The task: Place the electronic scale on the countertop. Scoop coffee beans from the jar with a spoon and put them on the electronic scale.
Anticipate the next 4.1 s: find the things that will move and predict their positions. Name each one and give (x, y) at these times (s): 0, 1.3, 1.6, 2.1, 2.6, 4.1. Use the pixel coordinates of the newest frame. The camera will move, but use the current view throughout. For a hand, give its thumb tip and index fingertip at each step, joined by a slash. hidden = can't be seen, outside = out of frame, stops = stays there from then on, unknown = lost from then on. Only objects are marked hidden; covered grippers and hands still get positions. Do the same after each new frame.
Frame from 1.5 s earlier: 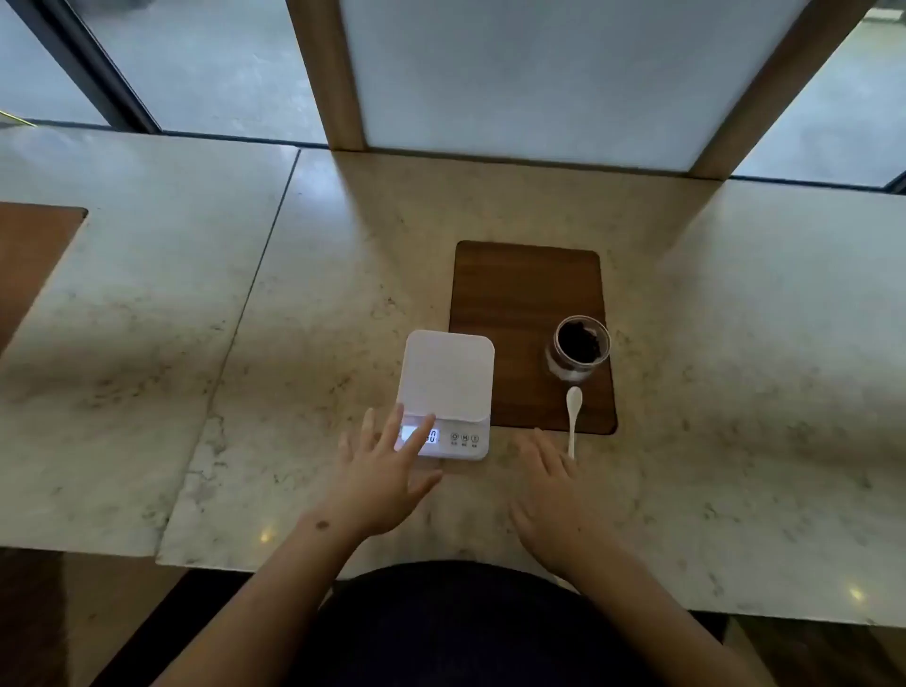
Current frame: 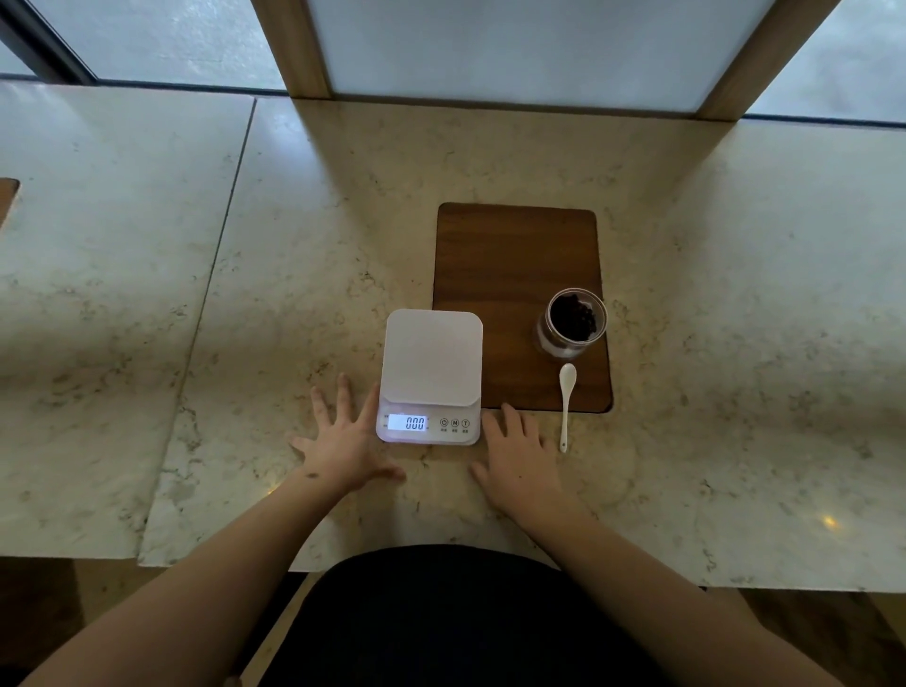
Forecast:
small white spoon: (566, 404) (561, 356) (609, 332) (599, 324) (592, 334) (586, 336)
right hand: (472, 455)/(485, 410) (588, 380)/(584, 399) (636, 355)/(630, 365) (625, 352)/(621, 354) (615, 350)/(600, 360) (602, 354)/(588, 355)

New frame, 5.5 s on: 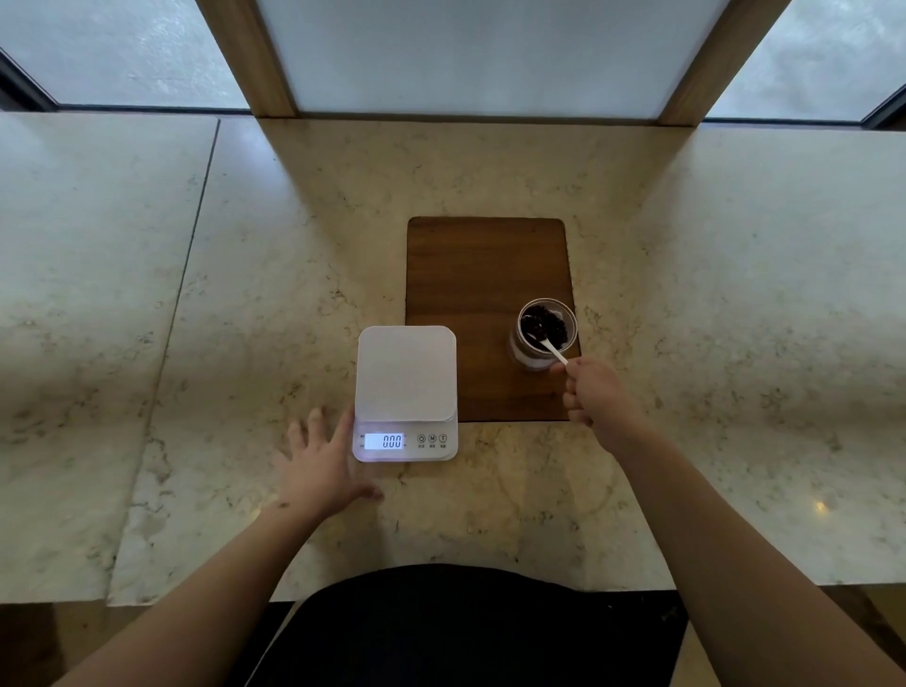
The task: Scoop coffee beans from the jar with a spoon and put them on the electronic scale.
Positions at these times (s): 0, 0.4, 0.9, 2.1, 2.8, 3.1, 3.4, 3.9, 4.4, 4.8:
small white spoon: (555, 353) (560, 354) (555, 351) (555, 352) (554, 353) (556, 349) (520, 346) (450, 378) (445, 374) (442, 366)
spoonful of coffee beans: hidden hidden (537, 324) (537, 328) (535, 326) (539, 323) (501, 321) (429, 360) (422, 363) (420, 366)
left hand: (387, 491)/(350, 398) (369, 448)/(345, 435) (340, 444)/(320, 412) (349, 449)/(339, 412) (346, 454)/(335, 411) stops
right hand: (574, 368)/(550, 373) (577, 368)/(557, 375) (572, 367)/(551, 374) (572, 372)/(551, 377) (568, 371)/(550, 377) (572, 367)/(552, 373) (539, 365)/(518, 373) (470, 390)/(451, 403) (462, 387)/(462, 400) (462, 397)/(464, 399)

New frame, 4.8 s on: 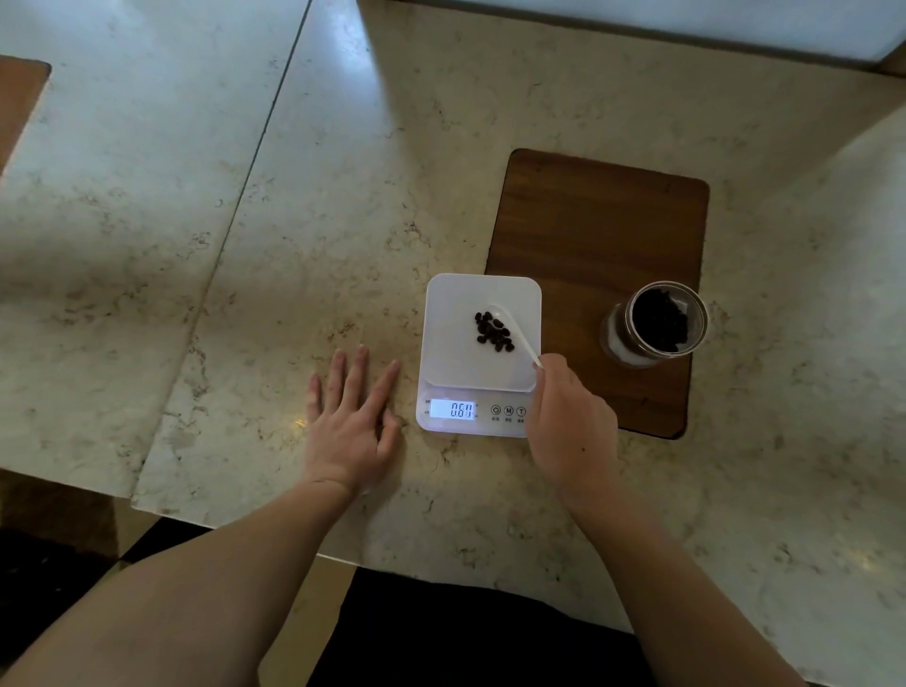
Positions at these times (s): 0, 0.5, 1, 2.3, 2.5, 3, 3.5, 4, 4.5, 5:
small white spoon: (522, 340) (543, 337) (548, 345) (707, 332) (693, 335) (673, 345) stops
right hand: (539, 382)/(541, 386) (562, 372)/(558, 388) (561, 379)/(554, 383) (738, 351)/(735, 379) (725, 359)/(719, 380) (702, 361)/(691, 386) (694, 364)/(664, 374) stops

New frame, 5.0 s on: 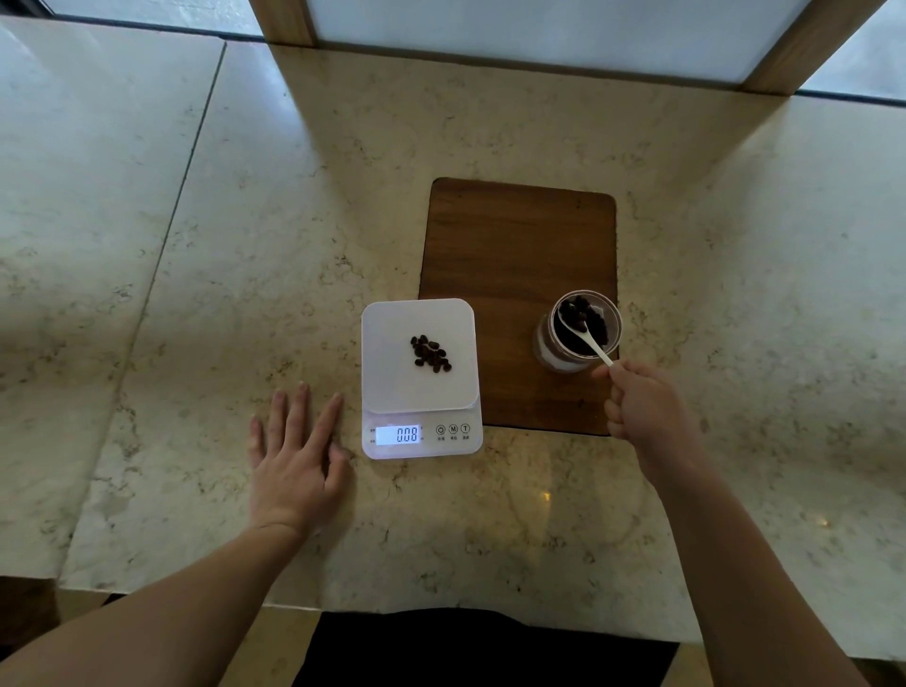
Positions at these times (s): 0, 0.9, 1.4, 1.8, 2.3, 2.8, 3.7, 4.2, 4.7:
small white spoon: (596, 347) (601, 336) (545, 327) (494, 341) (445, 362) (428, 353) (442, 341) (512, 389) (569, 430)
spoonful of coffee beans: (573, 313) (578, 303) (519, 299) (467, 317) (415, 339) (396, 336) (399, 344) stops
right hand: (616, 368)/(592, 379) (623, 362)/(598, 373) (575, 349)/(551, 361) (529, 359)/(506, 374) (485, 376)/(462, 394) (471, 363)/(454, 384) (477, 370)/(474, 374) (528, 422)/(513, 436) (553, 457)/(553, 480)

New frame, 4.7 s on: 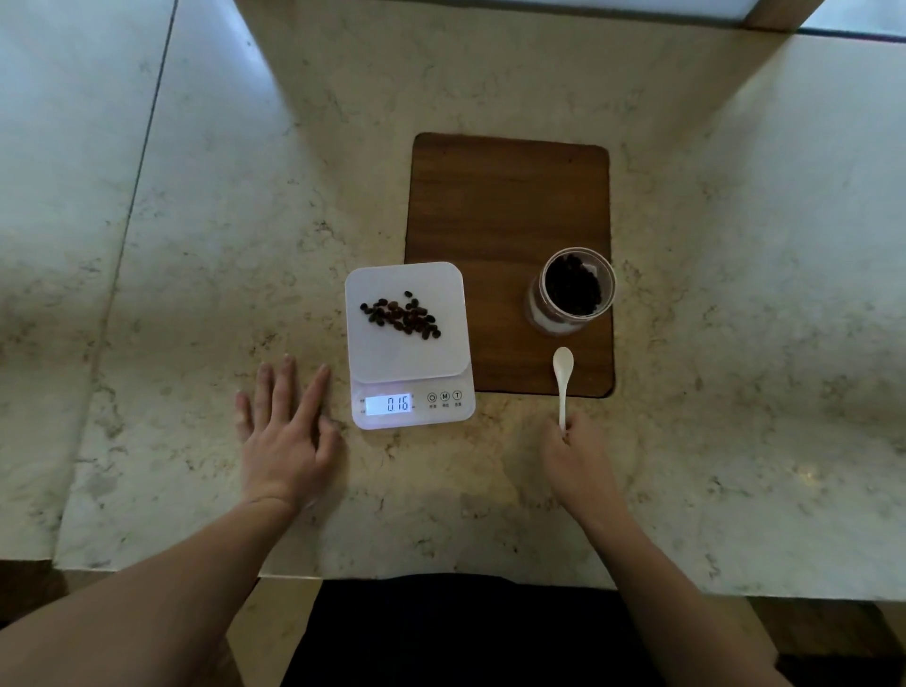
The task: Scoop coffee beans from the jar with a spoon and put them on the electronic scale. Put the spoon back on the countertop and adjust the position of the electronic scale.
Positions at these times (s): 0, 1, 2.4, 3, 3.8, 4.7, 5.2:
white electronic scale: (409, 344) (409, 344) (407, 345) (423, 342) stops
small white spoon: (562, 392) (555, 383) (546, 381) stops
right hand: (547, 421)/(547, 443) (552, 409)/(563, 438) (465, 314)/(464, 333) (484, 326)/(477, 343) (487, 322)/(484, 335) (512, 356)/(495, 367) (496, 335)/(484, 349)

